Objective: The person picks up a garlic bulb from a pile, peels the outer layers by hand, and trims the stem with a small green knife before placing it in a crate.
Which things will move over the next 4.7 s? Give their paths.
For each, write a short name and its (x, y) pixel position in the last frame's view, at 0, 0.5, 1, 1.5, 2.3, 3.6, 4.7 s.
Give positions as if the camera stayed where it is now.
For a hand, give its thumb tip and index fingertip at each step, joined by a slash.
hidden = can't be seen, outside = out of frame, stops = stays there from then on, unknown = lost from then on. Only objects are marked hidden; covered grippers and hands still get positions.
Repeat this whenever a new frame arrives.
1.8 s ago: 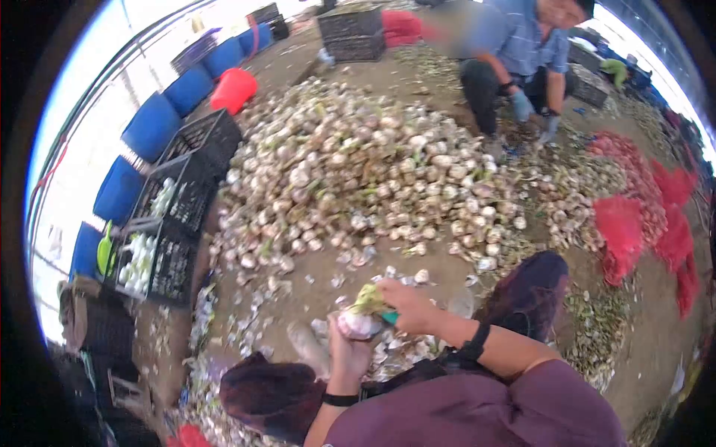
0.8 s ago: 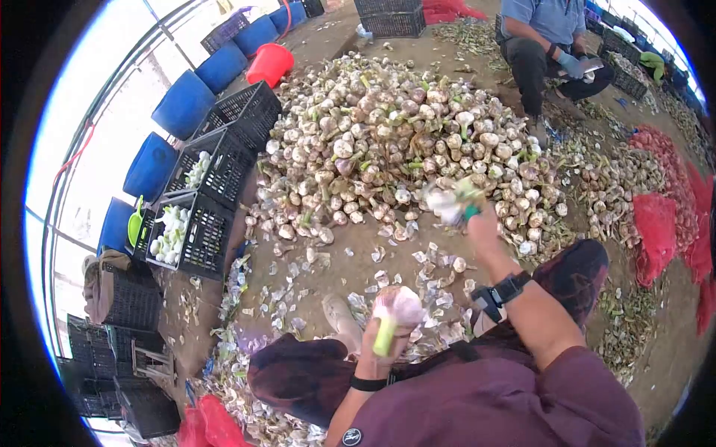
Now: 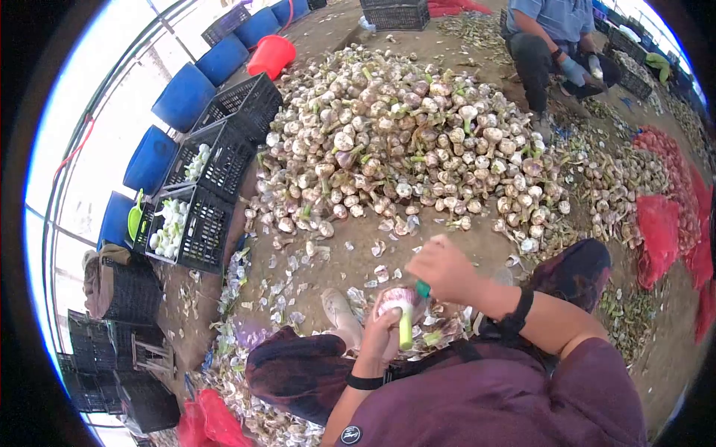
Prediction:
small green-handled knife: (422, 291) (421, 303) (418, 312) (443, 279) (218, 220) (426, 293) (421, 292)
large garlic bulb with green stem: (398, 306) (386, 300) (387, 302) (401, 305) (170, 233) hidden hidden
small garlic bulb: (464, 260) (464, 260) (464, 260) hidden hidden (391, 273) (395, 296)
left hand: (396, 309)/(396, 291) (370, 299)/(395, 292) (375, 299)/(395, 293) (414, 320)/(391, 292) (332, 306)/(326, 306) (399, 284)/(395, 273) (386, 294)/(401, 284)
right hand: (425, 277)/(413, 269) (419, 298)/(406, 288) (418, 299)/(416, 293) (438, 281)/(436, 276) (199, 220)/(203, 225) (411, 288)/(412, 265) (409, 287)/(408, 279)

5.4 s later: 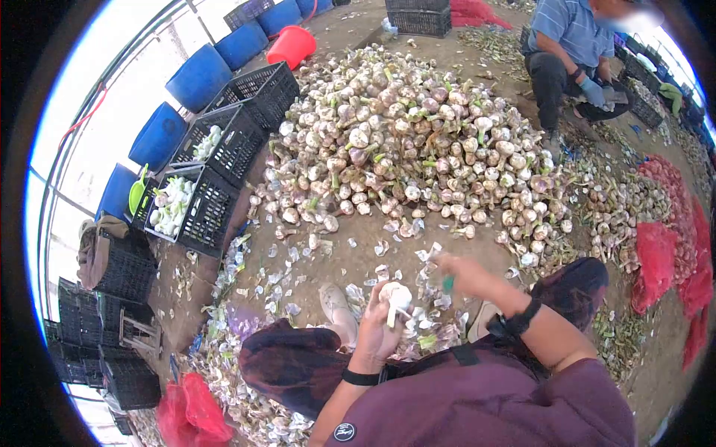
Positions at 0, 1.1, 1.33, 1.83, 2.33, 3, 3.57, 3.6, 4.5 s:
small green-handled knife: (447, 284) (419, 307) (450, 259) (416, 306) (363, 252) (304, 189) (438, 247) (447, 243) (432, 278)
small garlic bulb: (395, 297) (398, 300) (416, 322) (394, 302) (411, 314) (289, 200) hidden hidden hidden
small garlic bulb: (468, 231) (468, 231) (468, 231) (468, 231) (468, 231) (468, 231) (468, 231) (468, 231) (405, 282)
left hand: (386, 304)/(389, 284) (407, 307)/(404, 293) (418, 327)/(414, 308) (387, 295)/(397, 291) (420, 326)/(406, 297) (359, 293)/(339, 287) (383, 288)/(371, 277) (387, 286)/(375, 275) (415, 287)/(398, 264)
right hand: (447, 273)/(442, 258) (424, 297)/(417, 287) (458, 267)/(454, 256) (418, 300)/(411, 292) (449, 282)/(441, 274) (300, 220)/(296, 207) (444, 249)/(443, 237) (451, 243)/(450, 232) (417, 269)/(416, 275)

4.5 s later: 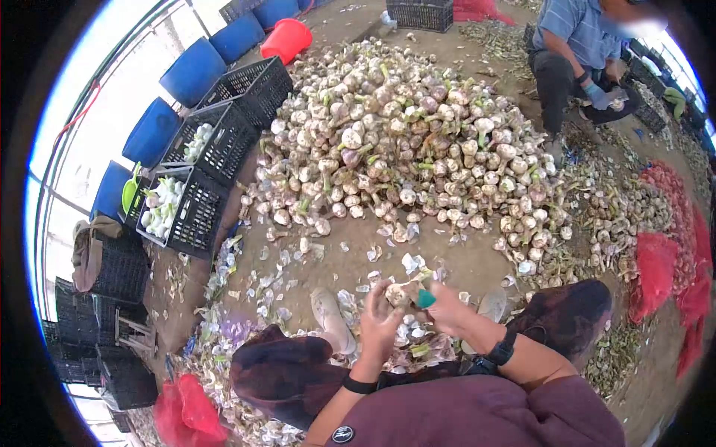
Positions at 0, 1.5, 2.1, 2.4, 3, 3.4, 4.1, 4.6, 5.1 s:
small green-handled knife: (424, 298) (429, 311) (437, 314) (425, 316) (422, 305) (412, 326) (410, 333) (424, 314) (412, 331)
small garlic bulb: (397, 295) (398, 302) (394, 304) (386, 305) (398, 318) (385, 309) stops
left hand: (405, 309)/(388, 283) (391, 308)/(402, 304) (391, 324)/(387, 296) (388, 319)/(388, 297) (387, 331)/(398, 315) (373, 321)/(384, 306) (375, 317)/(383, 307) (377, 319)/(390, 310) (376, 320)/(389, 311)
right hand: (409, 289)/(407, 293) (417, 308)/(416, 296) (425, 310)/(423, 280) (420, 311)/(413, 303) (424, 296)/(415, 285) (405, 319)/(400, 310) (416, 323)/(406, 312) (422, 307)/(417, 297) (414, 322)/(406, 313)

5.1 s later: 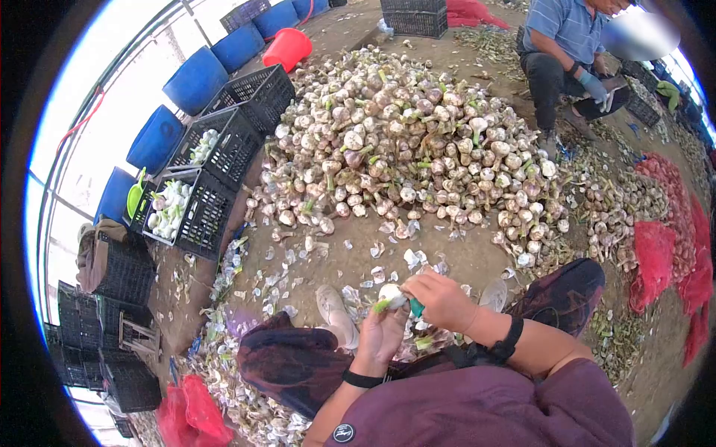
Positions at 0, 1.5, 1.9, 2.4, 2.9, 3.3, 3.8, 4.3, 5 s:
small green-handled knife: (415, 307) (439, 286) (410, 314) (412, 313) (407, 296) (257, 162) (386, 197) (459, 220) (418, 288)
small garlic bulb: (392, 296) (394, 300) (393, 307) (390, 307) (290, 226) (222, 160) hidden hidden hidden
garlic bulb with green stem: hidden hidden hidden hidden hidden hidden hidden (453, 215) (400, 292)
left hand: (381, 301)/(392, 292) (390, 312)/(397, 283) (378, 294)/(400, 295) (373, 292)/(395, 295) (379, 302)/(383, 294) (345, 302)/(338, 296) (371, 290)/(365, 283) (400, 281)/(391, 273) (415, 306)/(390, 282)
right hand: (416, 298)/(409, 289) (436, 290)/(430, 276) (413, 306)/(405, 295) (411, 305)/(405, 297) (396, 294)/(391, 291) (251, 197)/(245, 188) (436, 265)/(435, 260) (460, 218)/(462, 214) (404, 284)/(406, 287)

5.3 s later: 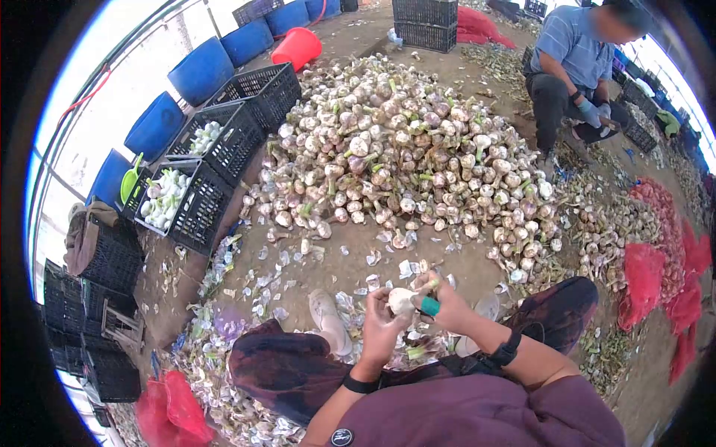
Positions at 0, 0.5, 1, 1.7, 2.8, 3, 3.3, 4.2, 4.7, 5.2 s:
small green-handled knife: (427, 305) (441, 302) (466, 283) (415, 307) (424, 300) (427, 305) (415, 320) (423, 316) (441, 296) (409, 288)
left hand: (411, 314)/(393, 291) (398, 297)/(413, 291) (405, 307)/(410, 285) (385, 296)/(386, 290) (398, 306)/(397, 295) (410, 315)/(399, 297) (407, 319)/(392, 301) (410, 324)/(403, 298) (406, 325)/(402, 295) (371, 315)/(350, 299)
right hand: (412, 301)/(416, 288) (426, 302)/(425, 279) (452, 270)/(448, 264) (416, 302)/(410, 293) (432, 294)/(419, 278) (426, 297)/(419, 283) (416, 313)/(413, 307) (420, 310)/(413, 302) (439, 293)/(432, 283) (391, 290)/(389, 290)

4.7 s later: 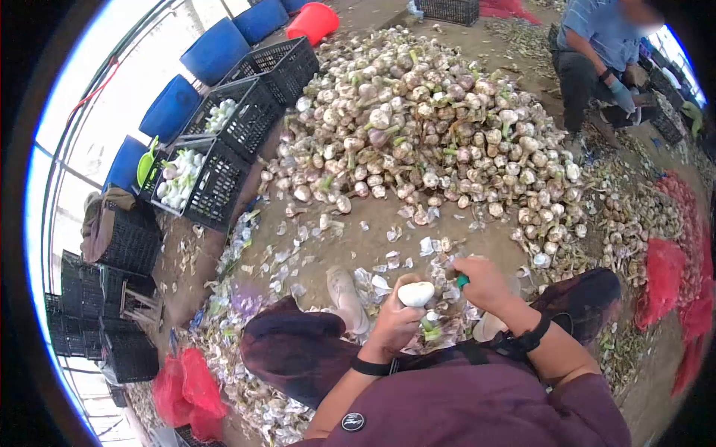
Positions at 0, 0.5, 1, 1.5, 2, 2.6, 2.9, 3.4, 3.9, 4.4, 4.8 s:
small green-handled knife: (461, 280) (428, 269) (431, 273) (435, 277) (439, 282) (434, 279) (429, 285) (452, 282) (450, 284) (444, 283) (455, 289)
garlic bulb with green stem: (415, 294) (419, 281) (222, 74) hidden hidden hidden hidden hidden hidden hidden hidden
small pale garlic bulb: hidden hidden hidden hidden (428, 269) (418, 278) (412, 282) (427, 276) (423, 276) (421, 277) (427, 282)
left hand: (422, 311)/(420, 279) (387, 298)/(366, 279) (373, 292)/(361, 277) (419, 281)/(411, 265) (419, 260)/(424, 258) (430, 290)/(414, 264) (421, 292)/(409, 269) (430, 287)/(420, 264) (412, 282)/(414, 269) (418, 285)/(414, 268) (419, 285)/(430, 277)
right hand: (459, 277)/(453, 266) (410, 271)/(408, 270) (323, 233)/(321, 226) (514, 250)/(515, 251) (452, 280)/(447, 274) (426, 270)/(430, 274) (424, 278)/(431, 274) (441, 276)/(441, 274) (442, 277)/(444, 263) (436, 278)/(443, 266) (449, 281)/(446, 267)

